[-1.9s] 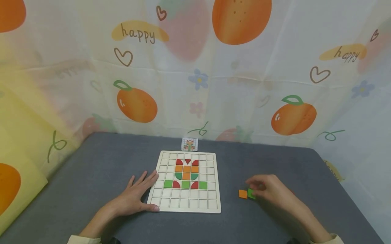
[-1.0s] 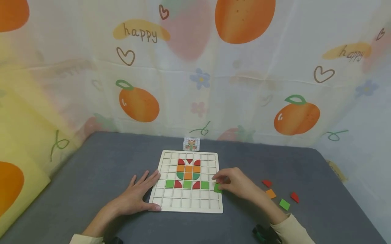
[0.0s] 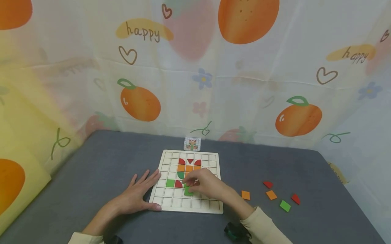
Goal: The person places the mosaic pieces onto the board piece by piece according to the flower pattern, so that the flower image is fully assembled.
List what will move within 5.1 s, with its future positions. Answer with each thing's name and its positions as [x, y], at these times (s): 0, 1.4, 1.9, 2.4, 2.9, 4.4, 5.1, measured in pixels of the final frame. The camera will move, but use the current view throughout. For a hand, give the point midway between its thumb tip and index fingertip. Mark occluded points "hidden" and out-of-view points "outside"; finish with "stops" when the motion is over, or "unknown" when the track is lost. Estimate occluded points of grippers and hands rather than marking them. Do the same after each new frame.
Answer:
orange square tile: [246, 195] [246, 195] [246, 195] [246, 195] [246, 195] [208, 190] [198, 193]
right hand: [182, 187] [189, 186] [212, 183] [235, 189] [239, 193] [202, 185] [191, 188]

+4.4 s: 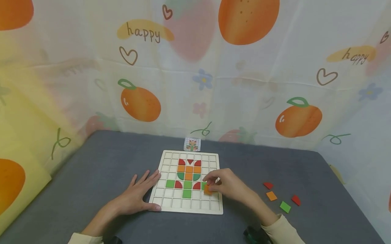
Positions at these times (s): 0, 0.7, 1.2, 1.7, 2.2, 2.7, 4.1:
orange square tile: [208, 190] [198, 194] stops
right hand: [202, 185] [191, 189] [190, 190] [190, 191] [194, 188] [214, 185] [263, 194]

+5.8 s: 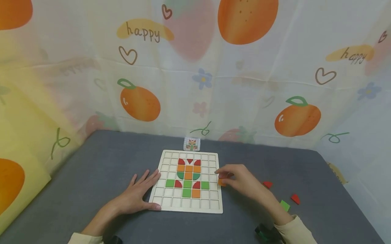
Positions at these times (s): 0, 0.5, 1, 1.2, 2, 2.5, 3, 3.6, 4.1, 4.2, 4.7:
orange square tile: [222, 183] [196, 186] [183, 191] [179, 192] stops
right hand: [214, 178] [190, 182] [175, 186] [173, 188] [170, 189] [171, 189] [180, 186] [215, 181] [244, 177] [248, 176] [261, 183]

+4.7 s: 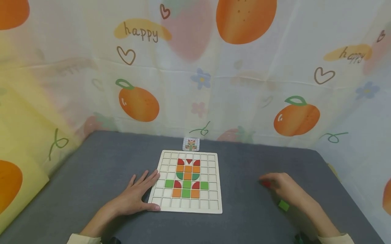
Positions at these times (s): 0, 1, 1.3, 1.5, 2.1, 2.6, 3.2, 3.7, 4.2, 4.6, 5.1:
red quarter-circle tile: [267, 184] [265, 181] [260, 181] [254, 181] [236, 181] [218, 186] [205, 193] stops
right hand: [261, 183] [257, 182] [252, 179] [247, 178] [229, 178] [212, 182] [199, 189] [199, 189] [198, 189] [212, 184] [249, 184]

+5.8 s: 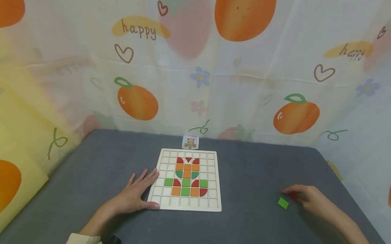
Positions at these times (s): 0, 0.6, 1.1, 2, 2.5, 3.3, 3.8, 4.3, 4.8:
red quarter-circle tile: [294, 197] [300, 200] [298, 199] [250, 183] [225, 181] [193, 183] [177, 184] [170, 187] [168, 191]
right hand: [284, 197] [289, 198] [289, 196] [243, 181] [218, 179] [186, 180] [171, 182] [163, 185] [161, 186]

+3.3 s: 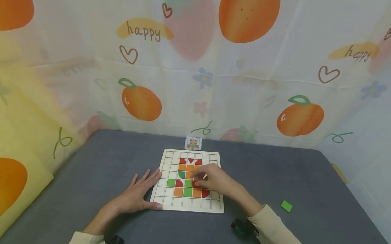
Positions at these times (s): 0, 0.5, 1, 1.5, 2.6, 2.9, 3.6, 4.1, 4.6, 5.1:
red quarter-circle tile: [195, 184] [180, 185] [172, 187] [170, 191] stops
right hand: [189, 181] [173, 183] [166, 185] [164, 186] [164, 186] [169, 184] [201, 183] [236, 181] [265, 189] [275, 203]

